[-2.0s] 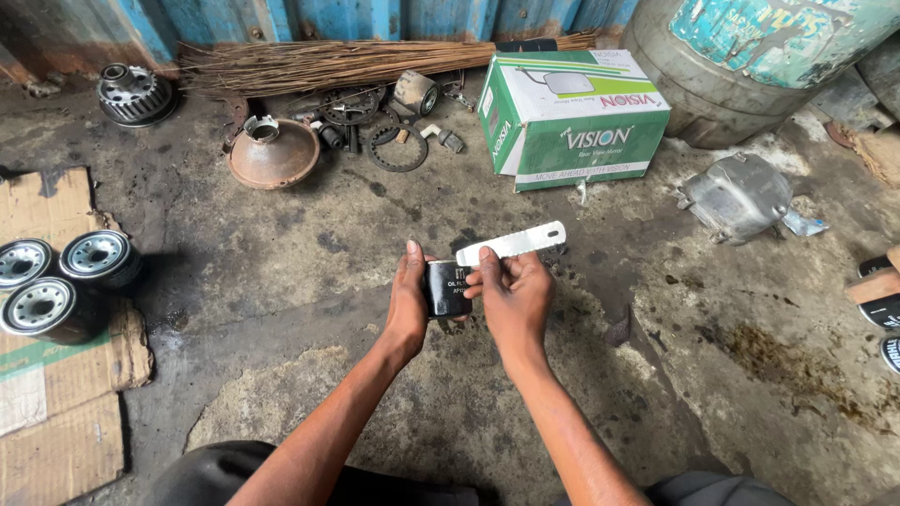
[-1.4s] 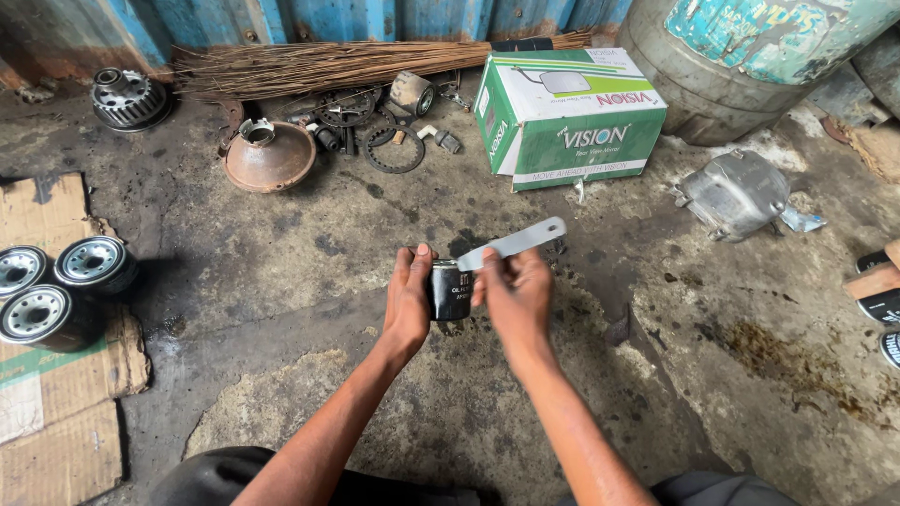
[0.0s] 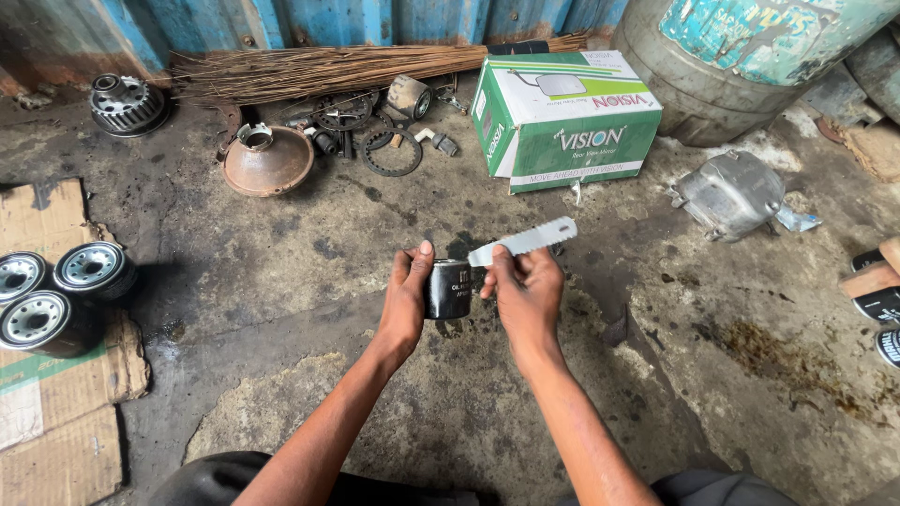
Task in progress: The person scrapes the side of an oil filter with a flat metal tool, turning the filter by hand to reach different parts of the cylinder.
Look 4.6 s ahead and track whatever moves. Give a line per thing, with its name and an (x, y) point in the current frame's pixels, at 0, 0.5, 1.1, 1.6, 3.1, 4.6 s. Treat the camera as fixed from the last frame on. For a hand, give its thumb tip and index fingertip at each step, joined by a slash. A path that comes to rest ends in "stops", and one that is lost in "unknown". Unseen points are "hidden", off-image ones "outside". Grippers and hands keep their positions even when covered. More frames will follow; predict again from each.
flat metal saw blade: (522, 242) (505, 243) (507, 242) (510, 250) (512, 245) (492, 260)
left hand: (419, 250)/(431, 266) (410, 241)/(435, 258) (423, 249)/(455, 256) (412, 244)/(459, 261) (422, 249)/(439, 255) (423, 263)/(434, 264)
right hand: (498, 252)/(496, 250) (476, 256)/(477, 252) (481, 261)/(481, 265) (483, 255)/(485, 255) (474, 263)/(475, 264) (454, 277)/(452, 281)

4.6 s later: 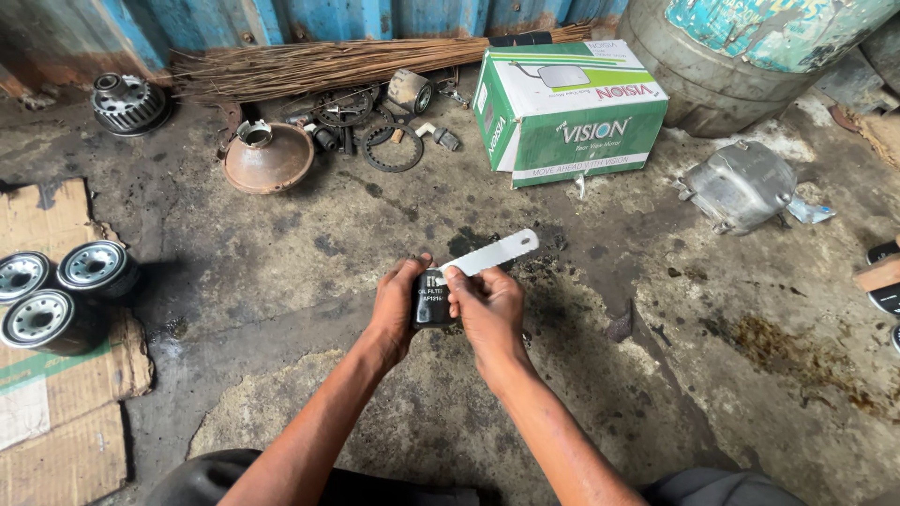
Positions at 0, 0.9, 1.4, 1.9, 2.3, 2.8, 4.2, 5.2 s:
black oil filter with white lettering: (435, 298) (446, 295) (443, 297) (447, 294) (441, 291) (438, 287) (424, 277) (424, 279)
flat metal saw blade: (488, 256) (511, 266) (497, 258) (513, 261) (505, 253) (500, 239) (497, 228) (474, 232)
left hand: (419, 259)/(431, 261) (425, 255)/(430, 268) (424, 259)/(432, 268) (424, 258)/(432, 262) (418, 250)/(427, 259) (418, 253)/(431, 247) (407, 225)/(434, 247) (415, 233)/(428, 247)
right hand: (450, 273)/(448, 277) (470, 267)/(471, 276) (459, 273)/(458, 282) (475, 268)/(473, 271) (462, 264)/(462, 270) (460, 257)/(460, 255) (473, 246)/(472, 234) (455, 259)/(454, 260)

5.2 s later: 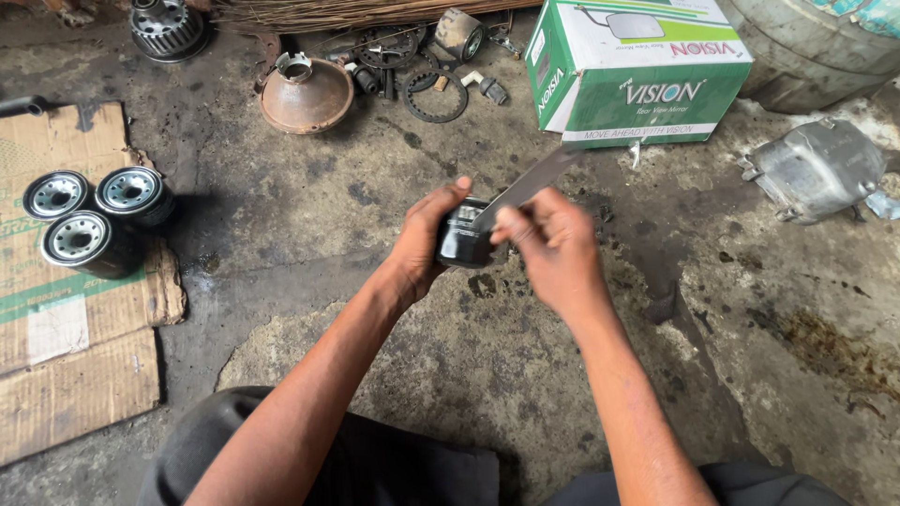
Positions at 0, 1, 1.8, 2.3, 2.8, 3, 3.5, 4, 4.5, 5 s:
black oil filter with white lettering: (465, 235) (468, 251) (475, 245) (479, 248) (477, 246) (477, 242) (472, 233) (474, 238) (470, 235) (467, 231)
flat metal saw blade: (527, 187) (502, 205) (539, 178) (546, 175) (534, 186) (542, 179) (543, 173) (538, 179) (532, 180) (535, 195)
left hand: (461, 184)/(471, 202) (478, 202)/(488, 202) (467, 196)/(489, 204) (471, 195)/(489, 202) (466, 199)/(484, 195) (465, 194)/(483, 191) (459, 188)/(478, 184) (460, 193)/(478, 192) (455, 188)/(475, 191) (448, 185)/(471, 188)
right hand: (504, 216)/(502, 216) (493, 247)/(485, 210) (513, 210)/(521, 214) (521, 207)/(525, 207) (507, 222)/(510, 218) (512, 209)/(517, 205) (514, 200)/(520, 196) (506, 211)/(513, 208) (504, 212)/(511, 211) (505, 220)/(509, 216)

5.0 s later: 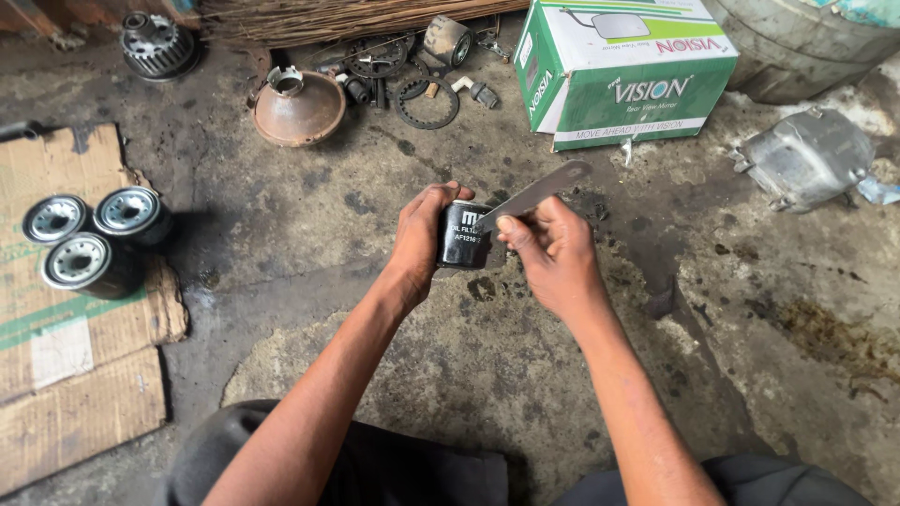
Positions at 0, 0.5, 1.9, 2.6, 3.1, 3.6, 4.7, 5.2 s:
black oil filter with white lettering: (465, 235) (467, 238) (461, 240) (461, 234) (450, 212) (452, 217) (455, 227) (456, 228)
flat metal saw blade: (532, 197) (538, 190) (510, 211) (513, 197) (501, 197) (521, 190) (512, 198) (505, 204)
left hand: (445, 190)/(469, 191) (447, 188)/(473, 197) (462, 184)/(479, 208) (458, 182)/(473, 202) (435, 157)/(472, 184) (439, 163)/(462, 181) (456, 180)/(472, 201) (459, 181)/(472, 200)
right hand: (503, 222)/(506, 218) (509, 215)/(511, 212) (496, 248)/(492, 247) (489, 235)/(489, 227) (475, 230)/(479, 234) (486, 223)/(483, 221) (487, 226)/(492, 224) (488, 232)/(489, 233)

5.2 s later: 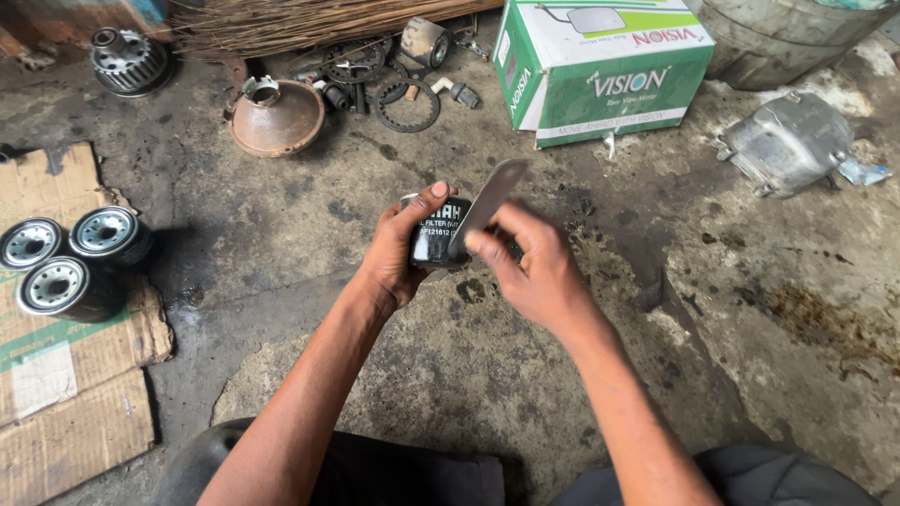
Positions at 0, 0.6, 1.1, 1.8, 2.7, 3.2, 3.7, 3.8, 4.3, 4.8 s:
black oil filter with white lettering: (440, 233) (442, 232) (442, 234) (442, 234) (444, 234) (454, 240) (456, 244) (456, 242) (459, 251) (457, 252)
flat metal saw blade: (487, 207) (491, 206) (490, 201) (489, 198) (563, 167) (564, 183) (537, 200) (546, 201) (544, 193) (536, 167)
left hand: (439, 186)/(455, 204) (439, 184)/(456, 193) (441, 188)/(457, 204) (438, 188)/(458, 203) (432, 188)/(457, 199) (444, 192)/(459, 202) (451, 200)/(452, 189) (450, 200)/(449, 187) (458, 210)/(453, 191) (447, 197)/(475, 203)
right hand: (471, 237)/(473, 237) (474, 237)/(476, 227) (472, 232)/(474, 225) (469, 227)/(471, 225) (519, 197)/(519, 192) (515, 200)/(521, 196) (503, 215)/(503, 214) (509, 214)/(509, 211) (508, 213)/(510, 206) (499, 209)/(500, 208)

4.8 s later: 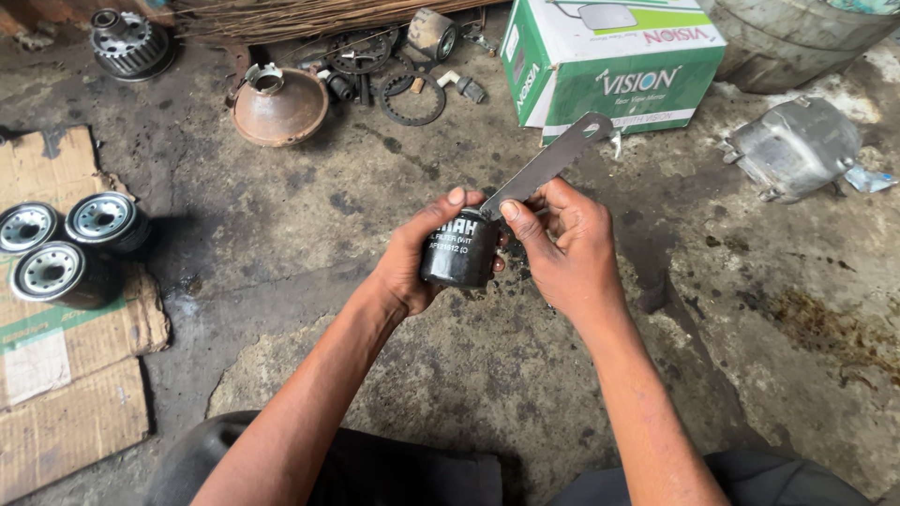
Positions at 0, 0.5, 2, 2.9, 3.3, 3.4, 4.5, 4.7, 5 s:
black oil filter with white lettering: (461, 249) (463, 245) (441, 234) (412, 209) (404, 212) (402, 211) (409, 215) stops
flat metal saw blade: (546, 164) (532, 170) (489, 210) (502, 200) (528, 217) (528, 219) (482, 266) (485, 272) (493, 285)
left hand: (454, 193)/(481, 200) (464, 197)/(484, 193) (437, 184)/(457, 177) (393, 160)/(419, 175) (383, 161)/(402, 173) (381, 159)/(404, 175) (389, 164)/(410, 180) stops
right hand: (506, 206)/(507, 206) (498, 213)/(497, 211) (470, 252)/(467, 235) (476, 242)/(470, 242) (504, 251)/(505, 236) (508, 241)/(508, 230) (500, 290)/(488, 261) (507, 294)/(492, 271) (516, 308)/(499, 286)

